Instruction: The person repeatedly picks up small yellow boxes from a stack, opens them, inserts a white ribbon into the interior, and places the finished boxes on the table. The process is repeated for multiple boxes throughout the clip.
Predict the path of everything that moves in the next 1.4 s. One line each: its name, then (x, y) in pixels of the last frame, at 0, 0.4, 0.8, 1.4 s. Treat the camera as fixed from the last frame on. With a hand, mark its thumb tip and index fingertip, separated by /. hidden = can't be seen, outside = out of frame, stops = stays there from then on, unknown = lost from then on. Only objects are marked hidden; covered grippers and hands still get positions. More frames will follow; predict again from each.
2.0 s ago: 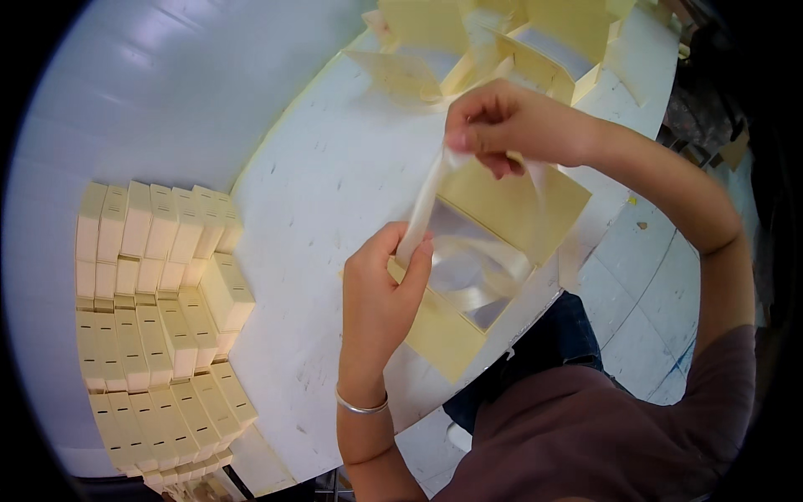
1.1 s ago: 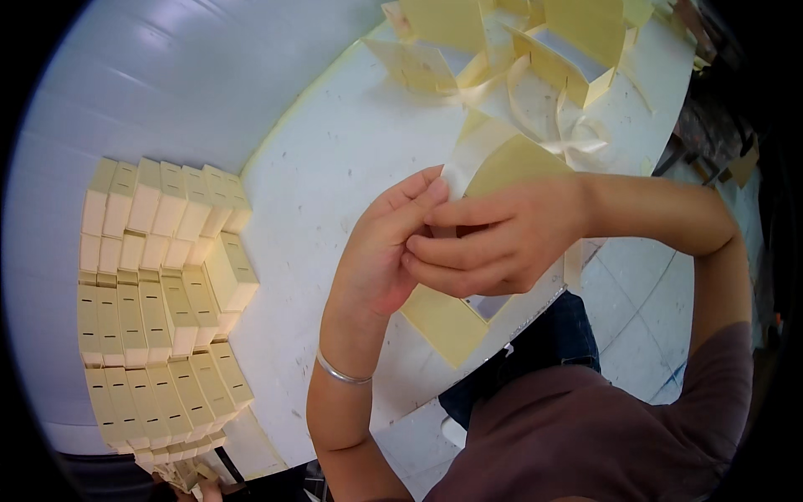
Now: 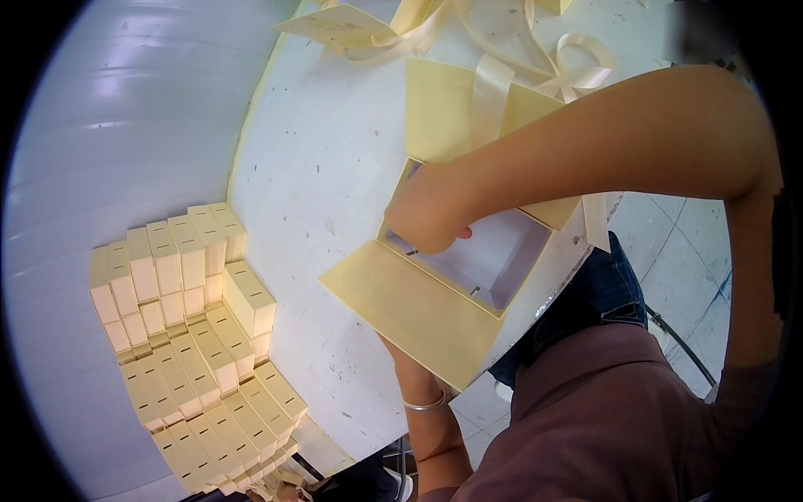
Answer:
white satin ribbon: (491, 94) (488, 95) (482, 95) (461, 137)
left hand: (414, 272)/(400, 258) (418, 274)/(407, 263) (417, 268)/(409, 259) (339, 330)/(341, 331)
right hand: (446, 223)/(455, 229) (451, 224)/(462, 229) (437, 226)/(442, 228) (547, 34)/(519, 33)

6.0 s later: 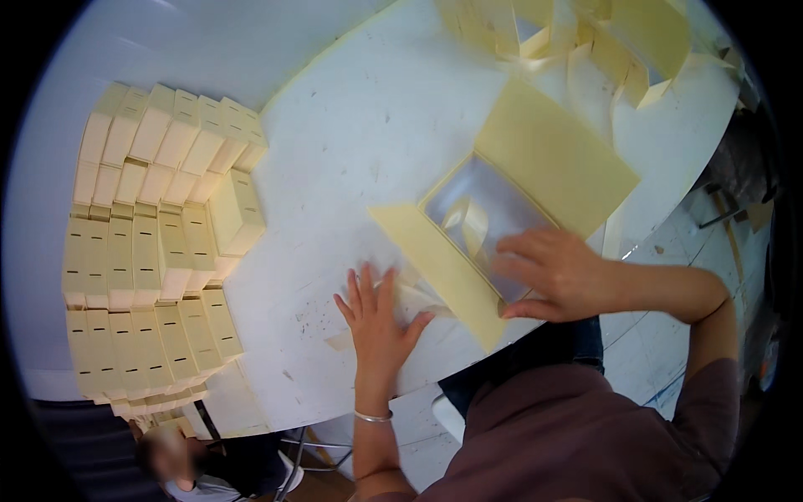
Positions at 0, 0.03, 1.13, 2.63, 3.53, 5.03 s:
yellow gift box: (496, 220) (495, 221) (642, 53) stops
white satin ribbon: (467, 226) (463, 226) (589, 116) stops
yellow gift box: (236, 211) (236, 211) (225, 213) (441, 298) (487, 262) (540, 280)
white satin ribbon: hidden hidden hidden hidden (496, 262) (490, 175)
left hand: (418, 308)/(387, 279) (415, 306)/(388, 284) (262, 215)/(228, 216) (400, 299)/(396, 270) (412, 305)/(418, 283) (465, 238)/(476, 304)
right hand: (510, 307)/(505, 268) (509, 312)/(507, 271) (673, 144)/(678, 114) (479, 257)/(459, 215) (525, 172)/(515, 153) (586, 157)/(529, 95)

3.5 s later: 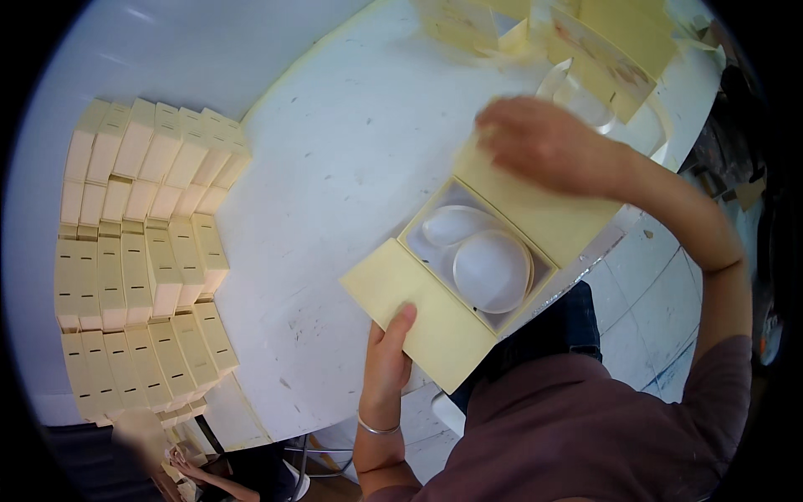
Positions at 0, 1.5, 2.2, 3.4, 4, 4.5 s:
yellow gift box: (474, 257) (526, 269) (526, 269) (459, 261) (477, 247) (479, 241)
white satin ribbon: (483, 257) (471, 170) (466, 238) (513, 287) (509, 294) (447, 229)
left hand: (403, 304)/(407, 283) (450, 233)/(464, 297) (435, 249)/(430, 243) (409, 334)/(402, 327) (420, 297)/(413, 288) (296, 326)/(291, 325)
right hand: (506, 167)/(496, 149) (564, 147)/(504, 91) (481, 258)/(505, 255) (430, 257)/(425, 260) (426, 262)/(424, 261) (476, 180)/(466, 171)

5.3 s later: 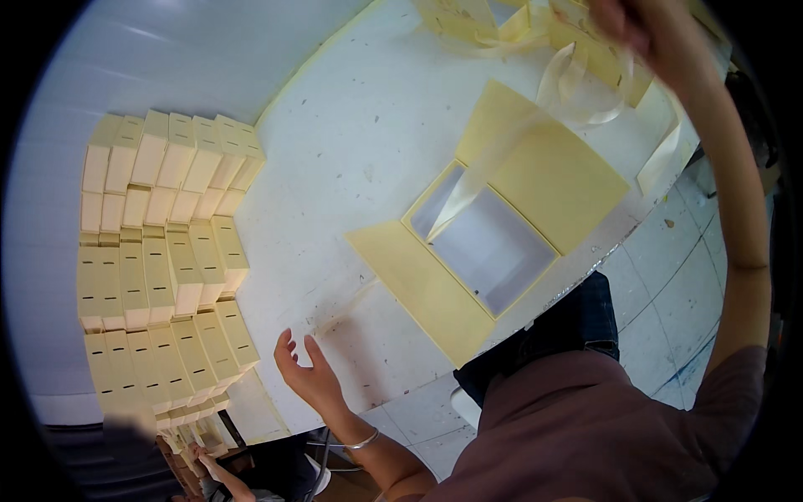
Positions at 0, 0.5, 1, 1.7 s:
white satin ribbon: (470, 182) (456, 197) (492, 142) (469, 234)
left hand: (308, 342)/(292, 335) (403, 318)/(381, 307) (456, 329)/(448, 316) (343, 324)/(300, 305)
right hand: outside (514, 255)/(518, 257) (514, 273)/(512, 275) (521, 338)/(516, 318)

